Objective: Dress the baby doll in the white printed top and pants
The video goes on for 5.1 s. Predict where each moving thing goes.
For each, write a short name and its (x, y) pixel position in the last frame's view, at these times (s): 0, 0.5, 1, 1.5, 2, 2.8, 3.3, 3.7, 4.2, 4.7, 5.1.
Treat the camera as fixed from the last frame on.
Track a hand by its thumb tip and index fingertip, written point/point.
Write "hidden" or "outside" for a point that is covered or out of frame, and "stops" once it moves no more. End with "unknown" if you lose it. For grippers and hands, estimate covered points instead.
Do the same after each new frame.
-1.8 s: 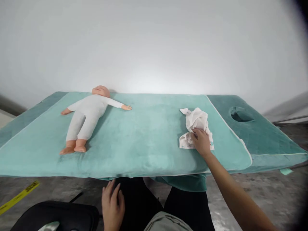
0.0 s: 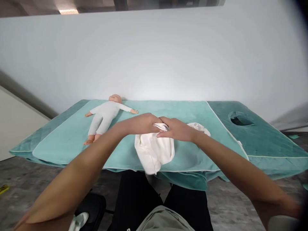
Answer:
white printed baby top: (154, 148) (156, 126) (153, 135) (154, 133) (152, 126) stops
white printed baby pants: (199, 130) (199, 130) (199, 130) (199, 130) (199, 130) (199, 141) (201, 138) (206, 138) stops
left hand: (162, 130)/(159, 132) (127, 113)/(133, 107) (136, 122)/(136, 122) (127, 119)/(122, 120) unknown
right hand: (158, 132)/(157, 126) (169, 119)/(171, 118) (171, 113)/(176, 114) (176, 122)/(179, 123) (165, 114)/(169, 115) (196, 129)/(194, 128) (189, 121)/(187, 118) (149, 131)/(150, 126) (138, 125)/(138, 120) (138, 139)/(138, 131) (168, 137)/(165, 136)

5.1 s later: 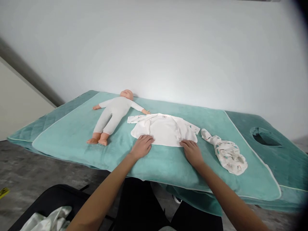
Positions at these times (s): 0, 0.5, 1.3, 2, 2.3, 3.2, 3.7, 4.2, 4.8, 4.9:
baby doll: (117, 107) (117, 107) (117, 107) (117, 109) (113, 109) (171, 130) (171, 130) (170, 130) (171, 131) (172, 131)
white printed baby top: (165, 130) (165, 132) (166, 133) (155, 134) (155, 134) (155, 134) (155, 134) (152, 137) stops
left hand: (150, 144)/(155, 142) (149, 142)/(151, 141) (142, 136)/(144, 136) (105, 118)/(112, 122) (105, 119)/(113, 121) (163, 142)/(168, 138) (146, 125)/(146, 123) (142, 119)/(139, 121) (145, 120)/(147, 121) (151, 123)/(152, 123)
right hand: (185, 147)/(180, 144) (196, 135)/(195, 134) (196, 131)/(195, 129) (133, 103)/(140, 101) unknown

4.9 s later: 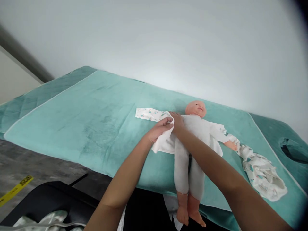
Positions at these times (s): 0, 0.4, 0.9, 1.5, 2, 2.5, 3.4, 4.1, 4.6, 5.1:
baby doll: (194, 136) (193, 136) (192, 133) (202, 138) (194, 134) (185, 130) (181, 128) (185, 130) (190, 137) (190, 137)
white printed baby top: (166, 138) (168, 135) (167, 130) (202, 141) (199, 145) (189, 137) (202, 138) (205, 139) (193, 126) (180, 128)
left hand: (171, 124)/(170, 123) (166, 120)/(164, 120) (168, 116)/(163, 118) (213, 134)/(210, 134) (209, 127)/(217, 120) (201, 115)/(205, 115) (204, 125)/(204, 121) (209, 124)/(208, 125) (188, 107)/(189, 108) (178, 114)/(173, 114)
right hand: (165, 121)/(165, 118) (204, 123)/(203, 123) (200, 128)/(197, 125) (201, 132)/(196, 124) (202, 139)/(198, 130) (212, 126)/(209, 127) (237, 128)/(229, 127) (237, 145)/(224, 135) (218, 151)/(207, 139) (203, 129)/(197, 132)

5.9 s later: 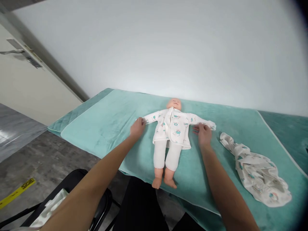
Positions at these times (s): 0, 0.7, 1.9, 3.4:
baby doll: (170, 133) (170, 133) (170, 133) (177, 126)
white printed baby top: (172, 127) (172, 127) (171, 127) (178, 117)
left hand: (145, 122)/(145, 121) (134, 121)/(136, 119) (152, 126)/(152, 125) (168, 130)/(170, 121)
right hand: (201, 123)/(200, 125) (210, 123)/(214, 124) (188, 125)/(188, 132) (189, 136)/(187, 128)

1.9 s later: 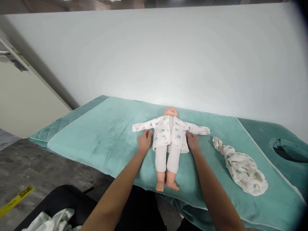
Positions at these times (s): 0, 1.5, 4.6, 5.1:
baby doll: (169, 139) (176, 131) stops
white printed baby top: (170, 133) (176, 123) (178, 125) (178, 125)
white printed baby pants: (243, 170) (243, 170) (160, 210) (168, 204)
left hand: (151, 132)/(151, 132) (167, 135)/(169, 127) (151, 203)/(152, 204) (153, 179)/(157, 177)
right hand: (185, 130)/(185, 137) (186, 140)/(184, 133) (174, 225)/(170, 200) (191, 217)/(171, 205)

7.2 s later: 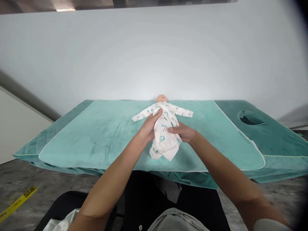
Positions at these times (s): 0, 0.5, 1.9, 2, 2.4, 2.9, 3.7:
baby doll: (162, 109) (162, 109) (165, 117) stops
white printed baby pants: (166, 135) (163, 151) (164, 155) (164, 155) (164, 155) (166, 155) (173, 156)
left hand: (164, 109)/(170, 112) (171, 138)/(171, 136) (179, 150)/(172, 142) (178, 148)/(171, 141) (177, 146)/(171, 140) (177, 145)/(172, 138) (177, 139)/(175, 134)
right hand: (169, 128)/(160, 126) (171, 140)/(169, 137) (177, 143)/(175, 142) (178, 143)/(175, 141) (177, 142)/(175, 142) (178, 143)/(175, 143) (179, 144)/(177, 139)

